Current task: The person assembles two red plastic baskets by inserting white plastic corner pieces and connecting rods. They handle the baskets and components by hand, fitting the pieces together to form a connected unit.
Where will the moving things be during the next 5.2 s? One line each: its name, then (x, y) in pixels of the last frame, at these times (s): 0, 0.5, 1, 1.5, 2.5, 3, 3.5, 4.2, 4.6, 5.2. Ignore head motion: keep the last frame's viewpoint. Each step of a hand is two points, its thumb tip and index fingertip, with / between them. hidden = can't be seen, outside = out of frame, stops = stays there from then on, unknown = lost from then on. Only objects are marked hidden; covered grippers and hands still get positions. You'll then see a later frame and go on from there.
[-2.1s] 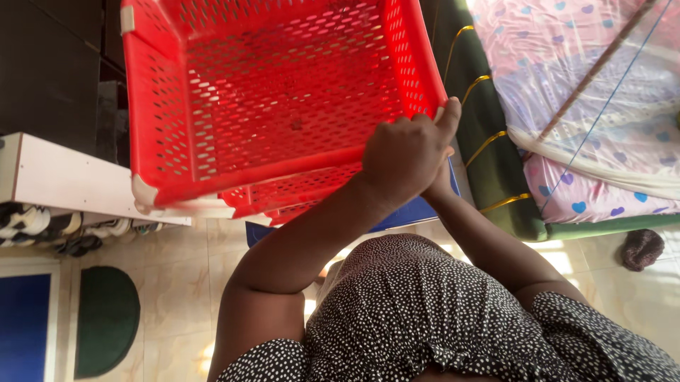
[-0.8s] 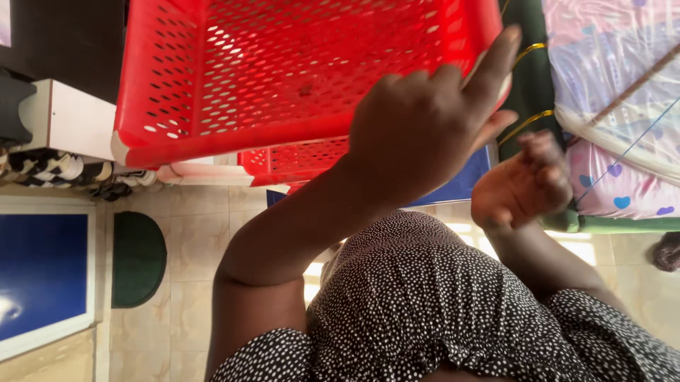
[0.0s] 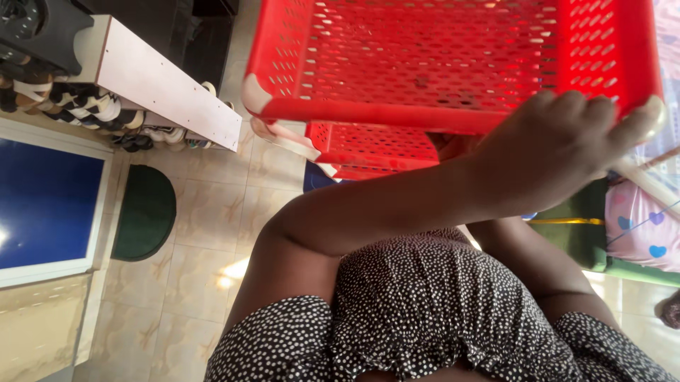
red perforated basket with white corner caps: (441, 37) (470, 31) (487, 12) (493, 4) (487, 42) (500, 61) (487, 68) (482, 64) (492, 59) (510, 49)
red tiered basket rack: (382, 146) (405, 155) (412, 140) (405, 133) (358, 93) (388, 140) (418, 166) (420, 171) (407, 159) (426, 155)
white plastic corner post: (285, 138) (313, 140) (321, 119) (323, 107) (410, 171) (444, 196) (503, 198) (533, 191) (558, 189) (576, 178)
white plastic connecting post: hidden hidden hidden hidden (341, 23) (355, 47) (356, 123) (362, 145) (370, 138) (391, 134)
left hand: (612, 153)/(649, 96) (322, 88)/(272, 35) (332, 84)/(330, 44) (335, 72)/(332, 36) (376, 167)/(385, 158) (366, 68)/(350, 29) (375, 131)/(372, 122) (371, 147)/(372, 139) (383, 142)/(384, 137) (403, 148)/(407, 141)
right hand: (489, 109)/(458, 89) (550, 132)/(520, 108) (582, 121)/(550, 100) (515, 121)/(509, 96) (445, 137)/(456, 137) (474, 132)/(482, 126) (530, 126)/(535, 116) (587, 151)/(600, 133) (427, 160)/(454, 116) (462, 121)/(463, 117)

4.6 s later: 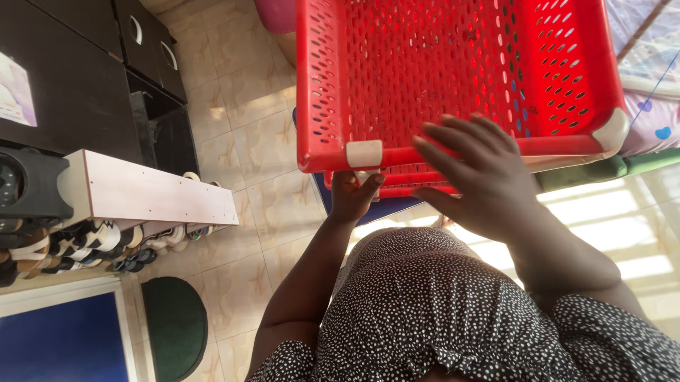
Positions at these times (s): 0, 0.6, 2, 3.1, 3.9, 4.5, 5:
red perforated basket with white corner caps: (441, 64) (453, 55) (446, 60) (443, 69) (439, 80) (446, 80) (449, 60)
red tiered basket rack: (409, 180) (426, 174) (433, 180) (427, 179) (436, 181) (441, 180) (433, 152)
white plastic corner post: (563, 161) (572, 155) (580, 146) (587, 149) stops
white plastic connecting post: (367, 178) (383, 171) (390, 180) (399, 172) (401, 179) (400, 178) (392, 167)
left hand: (380, 177)/(379, 170) (401, 173)/(401, 165) (410, 184)/(409, 170) (417, 176)/(412, 155) (416, 184)/(414, 161) (416, 186)/(416, 165) (408, 181)/(401, 137)
right hand: (429, 187)/(434, 142) (442, 138)/(441, 136) (456, 140)/(447, 143) (546, 117)/(487, 103) (517, 132)/(487, 94) (522, 133)/(486, 100) (600, 82)/(541, 49)

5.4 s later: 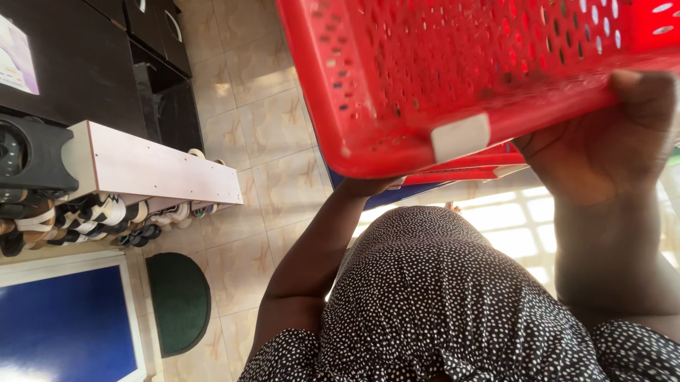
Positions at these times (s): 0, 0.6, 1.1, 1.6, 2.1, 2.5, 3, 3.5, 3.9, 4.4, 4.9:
red perforated basket with white corner caps: (478, 42) (444, 56) (457, 61) (509, 128) (519, 170) (542, 154) (583, 149) (570, 148) (559, 155) (551, 160) (533, 135)
red tiered basket rack: (467, 168) (482, 173) hidden hidden hidden (472, 31) (472, 31) (472, 31) (472, 31) (472, 31) (421, 48)
white plastic corner post: (644, 130) (644, 130) (644, 130) (644, 130) (644, 130) (644, 130) (644, 130) (644, 130) (644, 130) (644, 130) (515, 67)
white plastic connecting post: hidden hidden hidden hidden hidden hidden (354, 81) (354, 81) (354, 81) (354, 81) (335, 88)
left hand: (417, 160)/(418, 141) (354, 145)/(370, 104) (285, 186)/(318, 130) (325, 272)/(301, 156) (360, 243)/(341, 177) (400, 211)/(384, 165) (454, 193)/(455, 169) (468, 187)/(473, 172) (468, 187)/(473, 175) (466, 165)/(454, 126) (419, 114)/(413, 87)
right hand: (628, 78)/(580, 29) (582, 102)/(548, 62) (578, 135)/(548, 84) (626, 189)/(585, 127) (652, 243)/(621, 158) (639, 248)/(601, 167) (585, 218)/(566, 200) (566, 236)/(555, 227) (542, 249)/(541, 245) (548, 250)/(548, 245) (542, 224)/(545, 217)

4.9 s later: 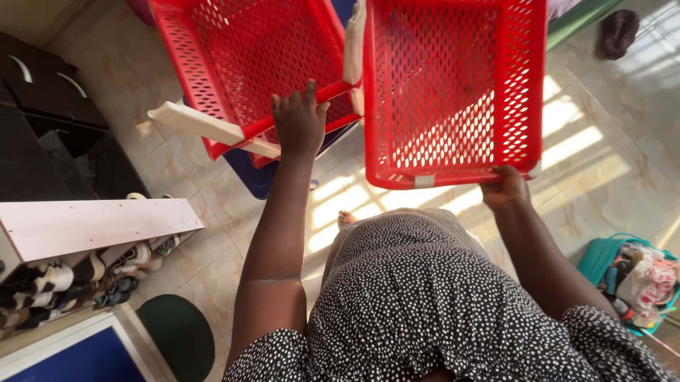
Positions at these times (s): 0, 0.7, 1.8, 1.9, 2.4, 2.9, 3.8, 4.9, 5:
red perforated basket with white corner caps: (448, 85) (414, 45) (404, 21) (405, 22) (406, 28) (369, 37) stops
red tiered basket rack: (260, 53) (210, 48) (220, 111) stops
white plastic corner post: (354, 42) (304, 53) (340, 118) (340, 118) (340, 118) (340, 118) (340, 118) (322, 97) (315, 92)
white plastic connecting post: (197, 123) (160, 141) (146, 207) stops
left hand: (328, 105)/(310, 79) (299, 120)/(289, 98) (431, 117)/(411, 84) (431, 117)/(411, 86) (430, 119)/(406, 95) (406, 112)/(374, 85) (302, 161)/(287, 140) (344, 138)/(331, 125) (344, 137)/(333, 127)
right hand: (493, 165)/(496, 157) (480, 123)/(486, 112) (464, 59)/(464, 54) (465, 58)/(465, 53) (483, 65)/(502, 53) (401, 96)/(413, 51) (312, 150)/(338, 81) (316, 112)/(324, 105) (316, 111)/(325, 104)

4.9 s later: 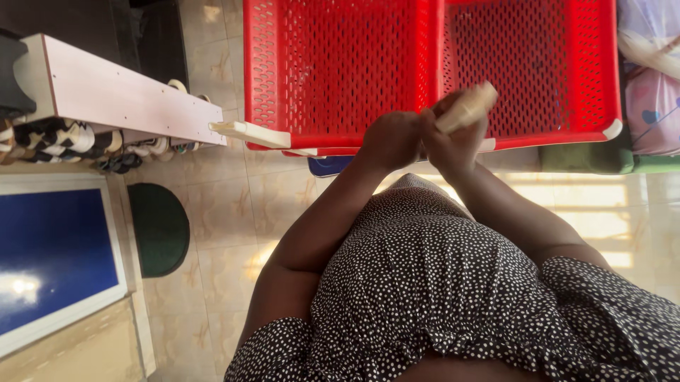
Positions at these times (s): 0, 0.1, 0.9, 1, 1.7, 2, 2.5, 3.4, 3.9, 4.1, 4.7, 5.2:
red tiered basket rack: (340, 62) (340, 62) (340, 62) (340, 62) (340, 62) (340, 62) (340, 62) (340, 62) (340, 62) (326, 57) stops
white plastic corner post: (463, 110) (459, 102) (498, 89) (500, 89) (480, 79) (475, 78) (471, 69) stops
white plastic connecting post: (252, 134) (252, 134) (252, 134) (252, 134) (252, 134) (252, 134) (252, 134) (252, 134) (241, 111) (241, 111) (240, 115) (237, 122)
left hand: (431, 148)/(425, 129) (430, 147)/(424, 131) (440, 151)/(426, 92) (446, 151)/(429, 91) (495, 136)/(470, 102) (494, 131)/(477, 109) (503, 148)/(497, 112) (285, 131)/(227, 130) (297, 125)/(272, 103) (296, 126)/(266, 100) (290, 125)/(276, 113) (289, 125)/(276, 111)
right hand: (425, 113)/(439, 111) (426, 111)/(440, 110) (512, 78)/(498, 58) (515, 75)/(498, 64) (475, 83)/(466, 86) (466, 89)/(462, 90) (469, 87)/(474, 83) (309, 144)/(304, 85) (249, 125)/(251, 113) (249, 122)/(258, 117) (248, 114)/(263, 115) (246, 119)/(258, 120)

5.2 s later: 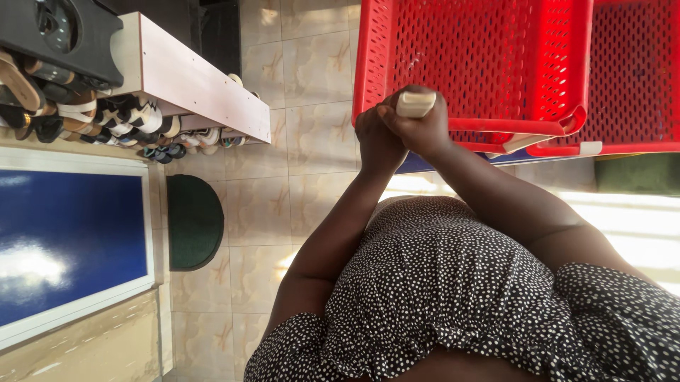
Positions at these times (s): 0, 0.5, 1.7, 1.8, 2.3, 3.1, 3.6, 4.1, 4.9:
red tiered basket rack: (473, 51) (475, 49) (526, 19) (526, 19) (526, 19) (526, 19) (526, 19) (526, 19) (554, 5)
white plastic connecting post: (414, 104) (412, 134) outside outside (662, 73) (559, 85) (560, 85) (614, 58) hidden
left hand: (410, 118)/(400, 102) (414, 122)/(399, 95) (645, 140)/(654, 92) (675, 128)/(677, 82) (674, 146)/(653, 102) (615, 130)/(597, 107) (617, 134)/(595, 104) (644, 138)/(660, 109) (577, 117)/(569, 93)
right hand: (382, 106)/(393, 109) (379, 134)/(392, 130) outside/(678, 72) outside (669, 98)/(646, 98) (567, 105)/(568, 99) (571, 112)/(583, 96) (612, 83)/(602, 64) (598, 9)/(568, 20)

